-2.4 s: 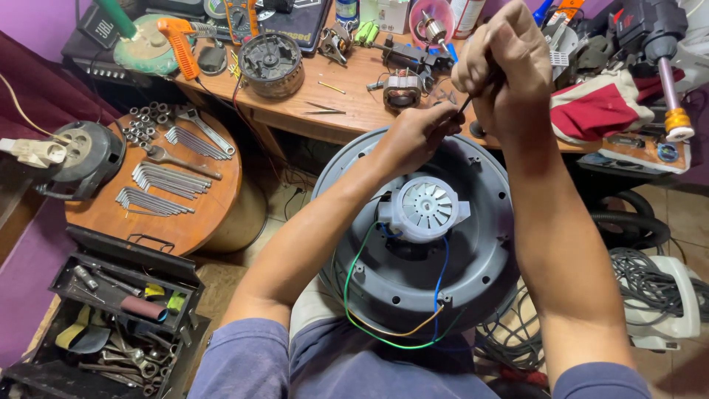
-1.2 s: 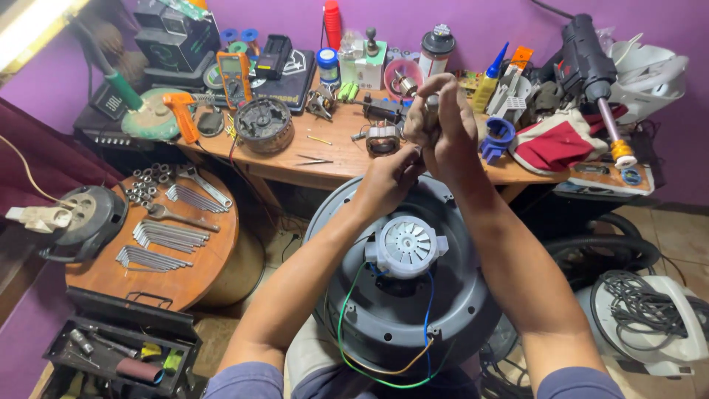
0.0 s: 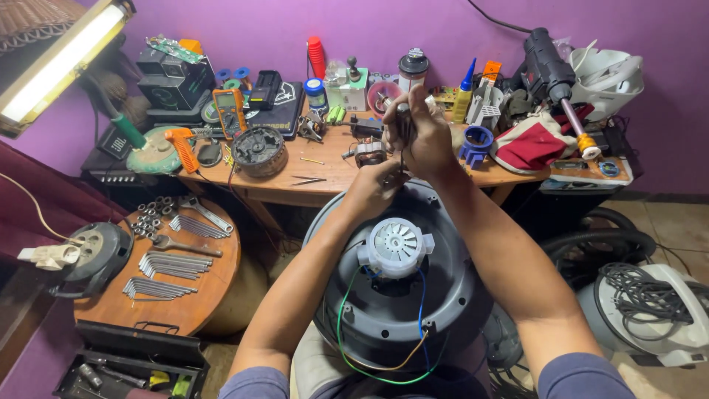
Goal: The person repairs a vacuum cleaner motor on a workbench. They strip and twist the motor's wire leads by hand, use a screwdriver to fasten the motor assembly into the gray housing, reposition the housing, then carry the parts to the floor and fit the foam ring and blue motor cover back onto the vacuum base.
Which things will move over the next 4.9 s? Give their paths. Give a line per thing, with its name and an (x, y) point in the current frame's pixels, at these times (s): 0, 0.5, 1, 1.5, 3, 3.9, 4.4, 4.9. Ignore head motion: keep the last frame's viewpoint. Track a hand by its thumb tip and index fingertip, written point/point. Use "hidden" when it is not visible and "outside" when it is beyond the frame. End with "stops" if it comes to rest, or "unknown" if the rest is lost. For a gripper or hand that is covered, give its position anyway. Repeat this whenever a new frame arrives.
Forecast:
orange-handled screwdriver: (403, 135) (467, 149) (483, 184) (485, 186) (501, 270) (494, 267) (492, 273) (497, 264)
left hand: (401, 181)/(410, 168) (449, 189)/(454, 180) (468, 215)/(463, 214) (463, 219)/(462, 218) (469, 300)/(469, 290) (469, 301)/(473, 292) (466, 303)/(474, 291) (462, 300)/(475, 289)
right hand: (422, 89)/(393, 113) (494, 91)/(461, 114) (497, 158)/(478, 165) (489, 163)/(485, 164) (524, 261)/(507, 252) (515, 271)/(477, 255) (541, 298)/(500, 255) (516, 268)/(497, 241)

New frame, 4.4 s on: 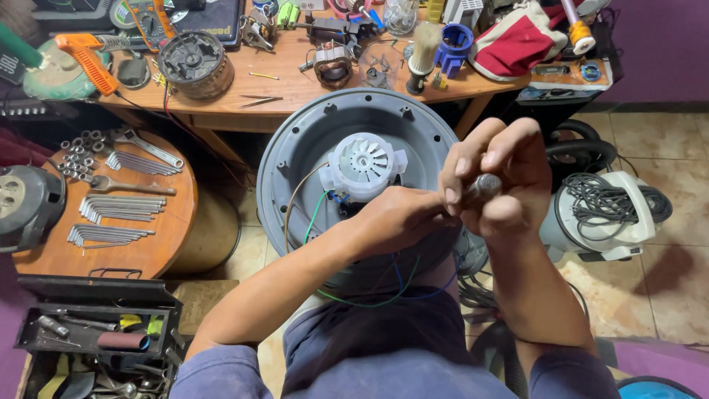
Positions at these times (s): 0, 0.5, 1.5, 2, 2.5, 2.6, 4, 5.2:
orange-handled screwdriver: (479, 191) (484, 180) (477, 189) (476, 196) (479, 189) (483, 187) (377, 242) (269, 102)
white-capped vacuum motor with wires: (363, 165) (363, 165) (363, 165) (363, 165) (363, 165) (363, 165) (363, 165) (350, 177)
left hand: (448, 226)/(456, 212) (444, 223)/(457, 210) (453, 226)/(454, 213) (444, 227)/(449, 217) (445, 228)/(452, 215) (447, 228)/(456, 214) (360, 268)/(367, 252) (298, 175)/(266, 164)
right hand: (539, 211)/(491, 166) (511, 180)/(487, 151) (490, 199)/(465, 166) (534, 215)/(484, 174) (538, 173)/(466, 190) (544, 151)/(479, 186) (371, 250)/(341, 231) (356, 210)/(337, 145)

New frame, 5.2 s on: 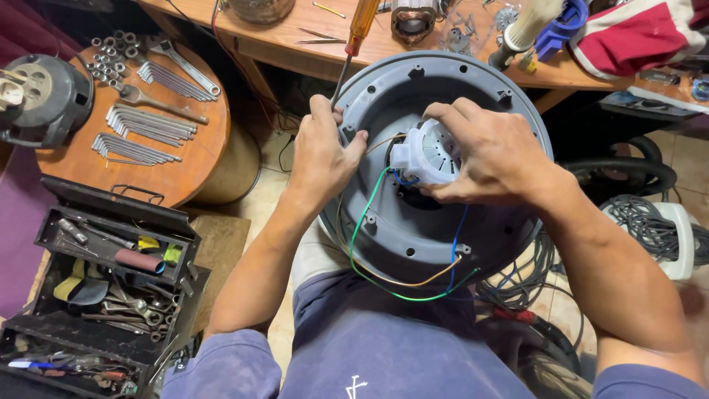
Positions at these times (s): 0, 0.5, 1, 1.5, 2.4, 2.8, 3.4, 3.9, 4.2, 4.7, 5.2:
orange-handled screwdriver: (354, 42) (366, 48) (371, 31) (353, 31) (360, 28) (361, 28) (376, 18) (350, 23) (357, 25) (352, 20) (349, 24)
round gray motor housing: (434, 168) (432, 173) (432, 183) (429, 175) (415, 180) (415, 180) (421, 178) (424, 175) (422, 178) (427, 175) (427, 173)
white-capped vacuum motor with wires: (435, 155) (432, 159) (426, 185) (432, 170) (431, 172) (432, 172) (430, 169) (433, 166) (429, 167) (435, 165) (436, 167)
left hand: (364, 136)/(333, 115) (361, 138)/(338, 118) (370, 130)/(346, 104) (365, 126)/(340, 102) (368, 124)/(340, 100) (368, 126)/(340, 101) (374, 115)/(346, 90) (365, 120)/(339, 96) (369, 118)/(338, 92) (366, 119)/(338, 94) (361, 123)/(332, 98)
right hand: (429, 193)/(428, 113) (431, 196)/(425, 119) (443, 223)/(405, 150) (443, 206)/(405, 137) (434, 208)/(412, 138) (437, 208)/(412, 138) (436, 204)/(406, 136) (437, 206)/(403, 125) (423, 212)/(411, 118) (436, 202)/(414, 130) (436, 202)/(415, 127)

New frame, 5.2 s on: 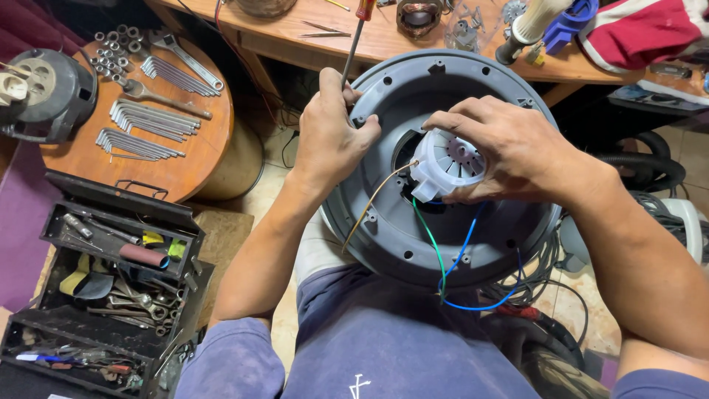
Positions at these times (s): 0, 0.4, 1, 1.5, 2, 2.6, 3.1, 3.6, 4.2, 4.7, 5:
orange-handled screwdriver: (363, 16) (364, 17) (364, 18) (364, 27) (362, 27) (360, 28) (363, 29) (369, 30) (370, 28) (441, 80) (554, 117)
round gray motor housing: (441, 168) (441, 168) (441, 168) (440, 170) (441, 170) (439, 171) (440, 171) (445, 173) (447, 173) (439, 184) (439, 184)
white-capped vacuum motor with wires: (451, 162) (452, 161) (452, 164) (449, 167) (450, 168) (449, 168) (451, 168) (460, 158) (460, 157) (465, 167) (465, 167)
left hand: (373, 117)/(344, 92) (376, 119)/(345, 94) (374, 119)/(344, 94) (372, 122)/(346, 100) (373, 121)/(347, 101) (372, 122)/(345, 103) (372, 122)/(346, 103) (376, 124)/(348, 103) (377, 122)/(349, 104) (385, 137)/(379, 137) (448, 173)/(445, 166)
right hand: (450, 198)/(430, 121) (454, 199)/(430, 123) (459, 199)/(427, 130) (456, 203)/(419, 137) (460, 206)/(421, 138) (458, 211)/(420, 137) (460, 214)/(417, 135) (527, 90)/(520, 61) (502, 119)/(510, 84) (518, 150)/(524, 115) (552, 110)/(529, 112)

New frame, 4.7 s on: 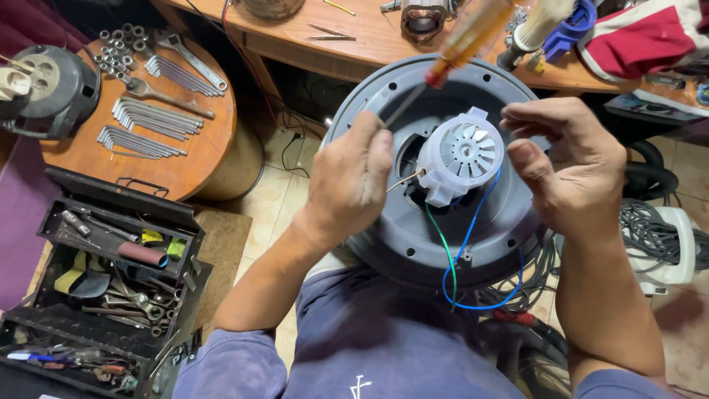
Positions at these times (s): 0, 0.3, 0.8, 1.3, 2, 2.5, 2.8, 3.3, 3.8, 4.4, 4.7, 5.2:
orange-handled screwdriver: (439, 73) (548, 109) (702, 102) (633, 137) (553, 139) (556, 138) (591, 134) (622, 163) (439, 52) (394, 49) (364, 47) (374, 47)
round gray motor housing: (439, 173) (439, 173) (452, 166) (448, 167) (436, 171) (438, 170) (439, 168) (433, 171) (433, 171) (443, 165) stops
white-capped vacuum motor with wires: (461, 156) (461, 156) (462, 154) (457, 153) (455, 154) (452, 149) (451, 150) (450, 152) (450, 152) (446, 160) stops
left hand: (384, 129)/(378, 129) (446, 164)/(443, 158) (380, 142)/(363, 119) (369, 131)/(340, 93) (363, 160)/(346, 107) (363, 157)/(343, 106) (363, 143)/(339, 110) (416, 169)/(411, 128) (408, 135)/(417, 122) (363, 107)/(365, 96) (347, 108)/(351, 99) (352, 109)/(356, 100)
right hand: (513, 141)/(519, 108) (546, 101)/(524, 105) outside/(660, 122) (583, 137)/(601, 127) (516, 161)/(550, 153) (519, 156)/(550, 153) (576, 142)/(580, 135) (665, 148)/(627, 131) (446, 165)/(469, 69) (423, 187)/(426, 123) (418, 178)/(428, 123) (422, 184)/(431, 126)

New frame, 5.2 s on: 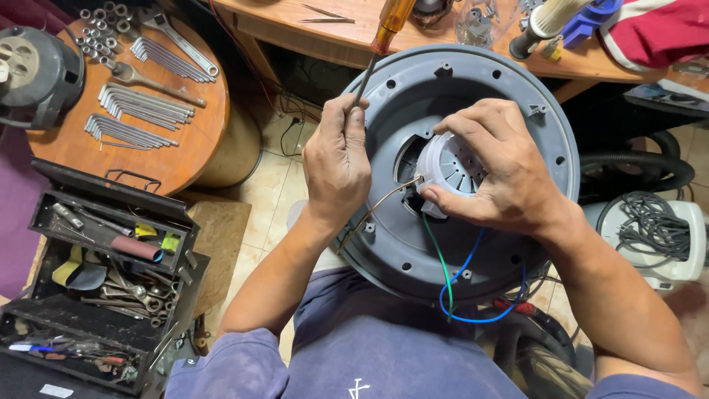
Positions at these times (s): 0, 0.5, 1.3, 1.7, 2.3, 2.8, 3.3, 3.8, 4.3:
orange-handled screwdriver: (381, 42) (379, 44) (543, 184) (503, 230) (483, 234) (475, 270) (482, 301) (472, 297) (460, 302)
round gray motor housing: (454, 173) (451, 175) (435, 190) stops
left hand: (357, 110)/(360, 100) (356, 111)/(360, 98) (445, 242)/(455, 223) (430, 266)/(449, 251) (426, 265)/(441, 250) (421, 275)/(434, 259) (406, 284)/(437, 261) (410, 277)/(425, 258) (412, 277)/(427, 253)
right hand: (430, 192)/(442, 131) (428, 191)/(440, 130) (505, 171)/(548, 105) (468, 239)/(519, 170) (452, 253)/(483, 185) (459, 306)/(434, 245) (475, 303)/(438, 284) (435, 307)/(420, 280) (418, 325)/(410, 290)

